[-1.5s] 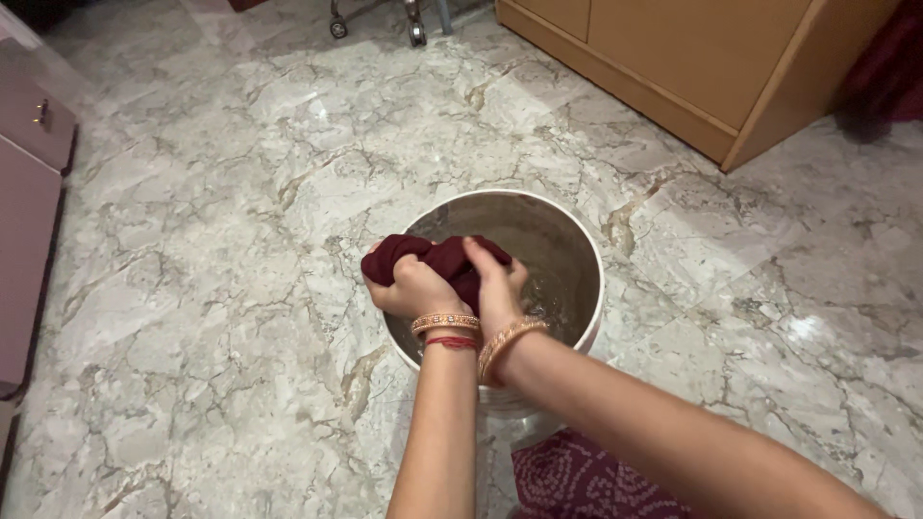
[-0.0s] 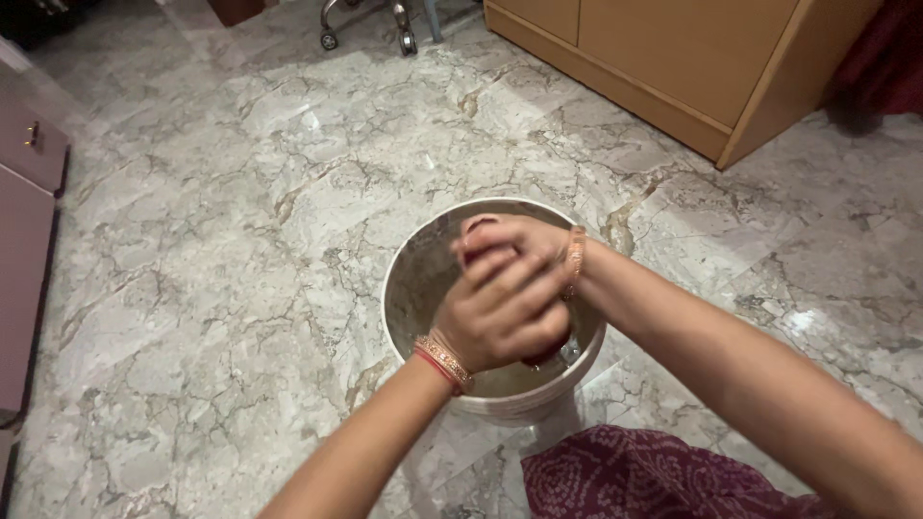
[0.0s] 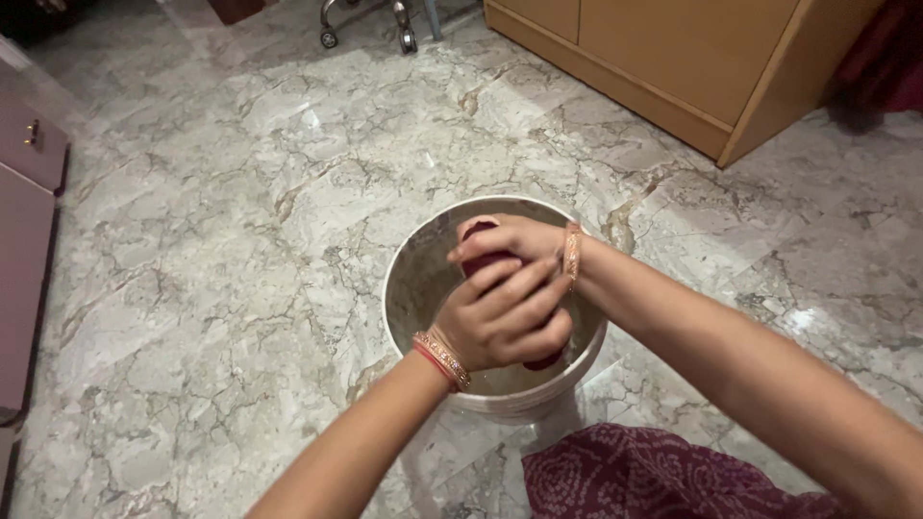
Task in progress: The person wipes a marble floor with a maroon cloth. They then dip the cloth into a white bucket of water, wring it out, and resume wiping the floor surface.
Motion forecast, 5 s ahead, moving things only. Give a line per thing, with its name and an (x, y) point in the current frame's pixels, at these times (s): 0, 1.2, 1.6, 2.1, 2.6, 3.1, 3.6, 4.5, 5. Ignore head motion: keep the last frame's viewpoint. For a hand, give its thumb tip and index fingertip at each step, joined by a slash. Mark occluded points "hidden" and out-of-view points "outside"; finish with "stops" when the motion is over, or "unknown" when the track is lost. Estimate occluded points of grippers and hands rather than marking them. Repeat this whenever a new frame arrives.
maroon cloth: (490, 262) (436, 279) (484, 274) (568, 261) (814, 260) outside outside outside outside
left hand: (552, 314)/(560, 312) (473, 335)/(471, 318) (519, 339)/(534, 332) (557, 305)/(587, 265) (786, 262)/(760, 216) (894, 332)/(884, 293) outside/(912, 351) outside outside
right hand: (456, 253)/(472, 258) (442, 288)/(440, 286) (447, 249)/(459, 250) (555, 191)/(537, 211) (875, 234)/(852, 232) outside outside outside outside

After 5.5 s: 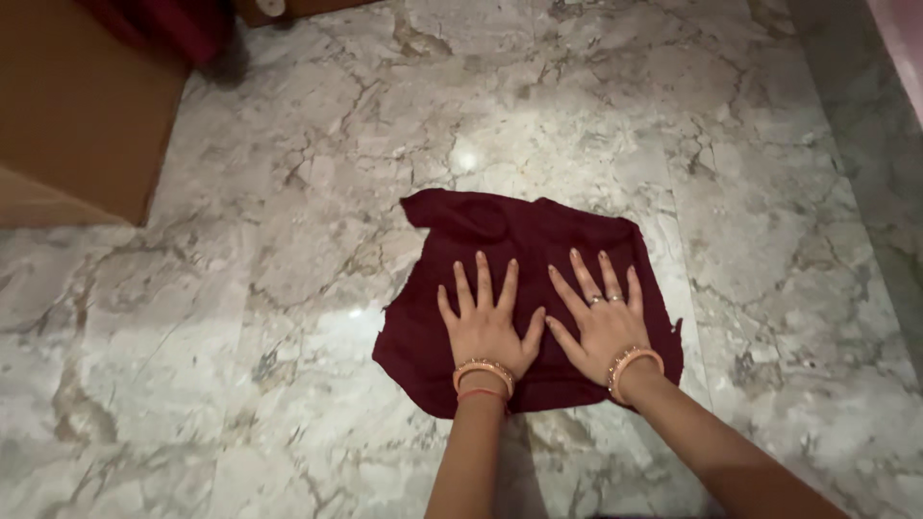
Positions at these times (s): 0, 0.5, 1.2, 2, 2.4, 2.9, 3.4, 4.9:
maroon cloth: (528, 296) (511, 169) (524, 205) (739, 293) (744, 229) (731, 141) (717, 137) (704, 217)
left hand: (541, 311)/(511, 259) (523, 170)/(497, 128) (538, 222)/(503, 188) (753, 323)/(725, 265) (768, 239)/(742, 183) (763, 142)/(742, 89) (730, 151)/(706, 110) (721, 228)/(690, 176)
right hand: (553, 320)/(552, 267) (533, 183)/(534, 139) (549, 225)/(549, 176) (752, 330)/(782, 278) (767, 250)/(800, 204) (763, 157)/(789, 123) (733, 166)/(763, 127) (725, 243)/(748, 191)

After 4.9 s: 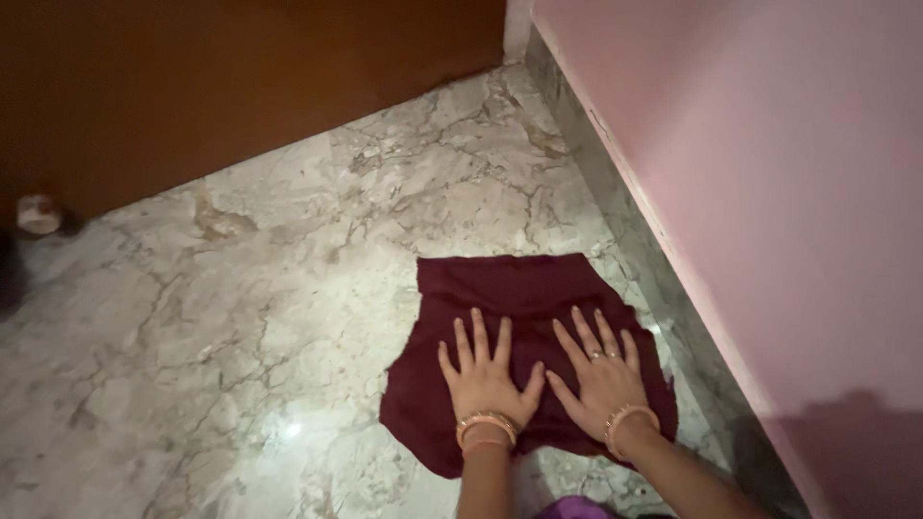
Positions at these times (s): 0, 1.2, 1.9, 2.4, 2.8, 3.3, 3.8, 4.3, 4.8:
maroon cloth: (525, 353) (433, 190) (463, 264) (513, 321) (513, 268) (489, 184) (477, 125) (476, 132) (485, 204)
left hand: (539, 365)/(502, 316) (437, 192)/(408, 164) (475, 284)/(436, 257) (530, 346)/(486, 306) (524, 272)/(486, 234) (502, 178)/(470, 150) (493, 114)/(465, 91) (489, 126)/(462, 105) (493, 212)/(460, 185)
right hand: (551, 373)/(558, 319) (449, 198)/(459, 161) (489, 289)/(487, 241) (544, 351)/(541, 294) (535, 278)/(539, 226) (512, 185)/(519, 144) (504, 121)/(510, 89) (498, 131)/(508, 98) (502, 219)/(510, 177)

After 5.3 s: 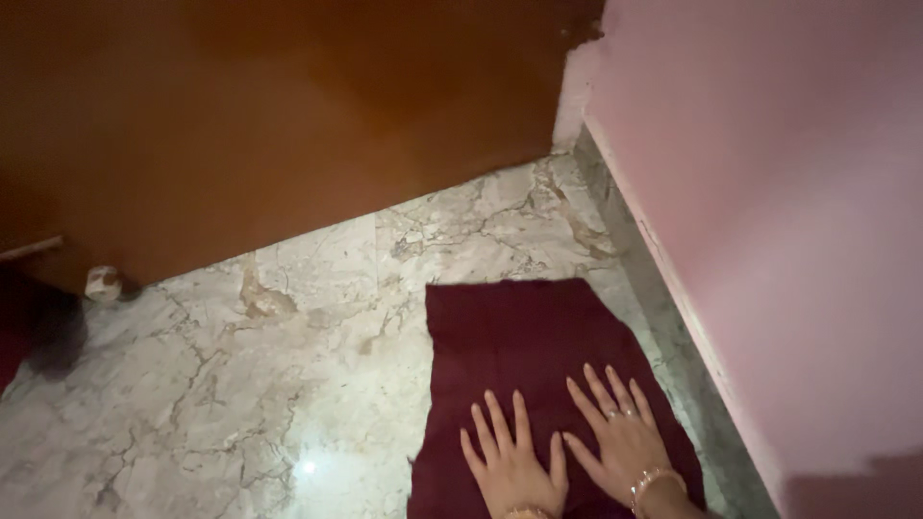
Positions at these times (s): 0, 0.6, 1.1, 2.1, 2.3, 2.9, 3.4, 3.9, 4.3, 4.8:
maroon cloth: (545, 401) (541, 364) (526, 280) (523, 269) (511, 309) (497, 428) (471, 403) (422, 295) (410, 259) (419, 303)
left hand: (555, 434)/(510, 393) (550, 369)/(509, 333) (533, 279)/(500, 251) (531, 286)/(499, 256) (520, 329)/(488, 295) (506, 462)/(464, 420) (473, 400)/(433, 365) (422, 295)/(386, 273) (412, 252)/(379, 233) (422, 318)/(388, 295)
right hand: (566, 435)/(571, 378) (559, 371)/(563, 319) (543, 283)/(548, 241) (545, 293)/(552, 253) (534, 332)/(542, 285) (519, 461)/(524, 400) (488, 400)/(485, 348) (433, 294)/(431, 255) (426, 254)/(423, 223) (438, 317)/(437, 275)

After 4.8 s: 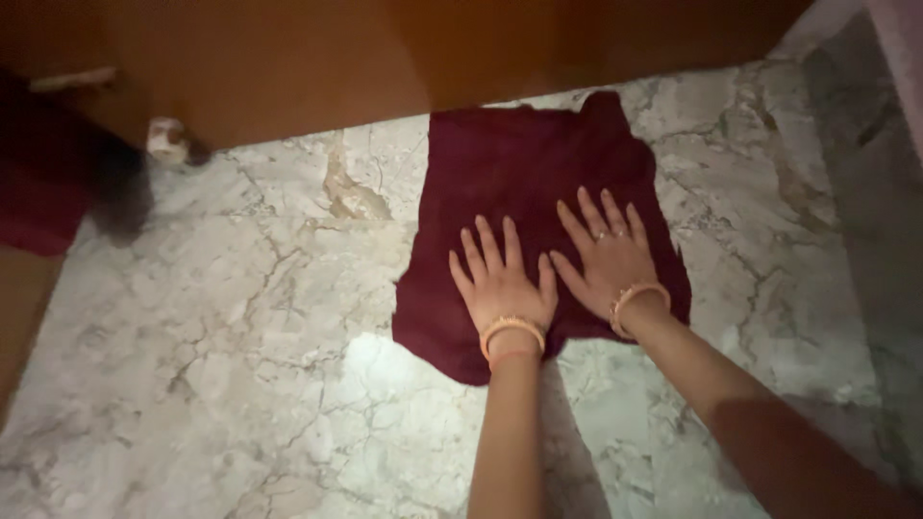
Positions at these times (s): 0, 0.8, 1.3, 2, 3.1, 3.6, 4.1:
maroon cloth: (538, 235) (585, 385) (556, 314) (465, 189) (425, 390) (423, 407) (383, 346)
left hand: (543, 256)/(503, 217) (599, 421)/(545, 367) (563, 320)/(514, 275) (461, 184)/(425, 150) (434, 426)/(384, 381) (427, 430)/(368, 388) (386, 355)/(332, 321)
right hand: (557, 256)/(565, 202) (610, 416)/(613, 351) (574, 318)/(578, 262) (478, 187)/(486, 140) (454, 423)/(453, 354) (444, 429)/(432, 360) (400, 354)/(391, 295)

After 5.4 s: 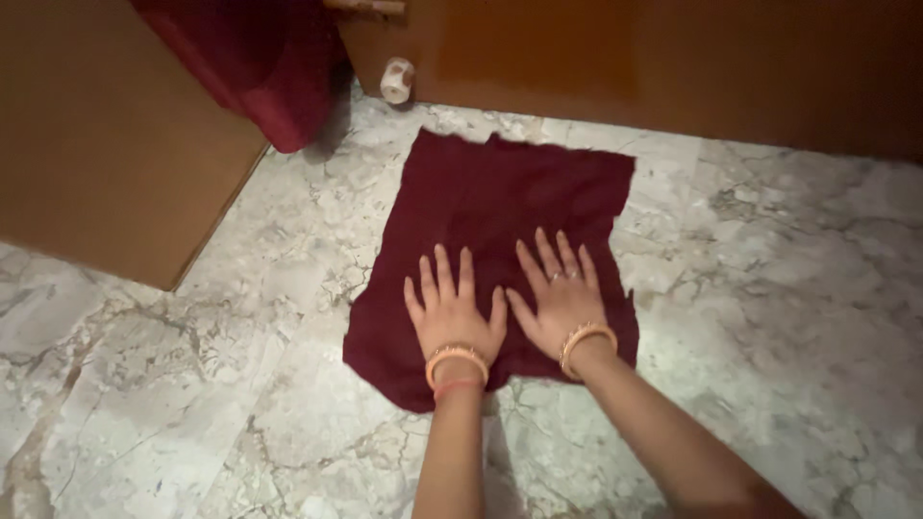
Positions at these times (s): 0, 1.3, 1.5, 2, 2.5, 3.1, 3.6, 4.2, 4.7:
maroon cloth: (496, 265) (434, 370) (412, 321) (349, 232) (333, 197) (349, 231) (418, 330) (488, 398) (373, 298)
left hand: (498, 290)/(461, 248) (434, 374)/(386, 333) (414, 326)/(367, 285) (349, 235)/(317, 192) (315, 189)/(283, 162) (343, 244)/(306, 217) (419, 356)/(369, 331) (496, 423)/(438, 388) (371, 303)/(333, 259)
right hand: (511, 293)/(524, 241) (447, 372)/(437, 325) (427, 326)/(420, 282) (369, 246)/(366, 200) (336, 190)/(344, 151) (370, 248)/(368, 196) (448, 350)/(433, 291) (517, 421)/(493, 360) (394, 311)/(384, 259)

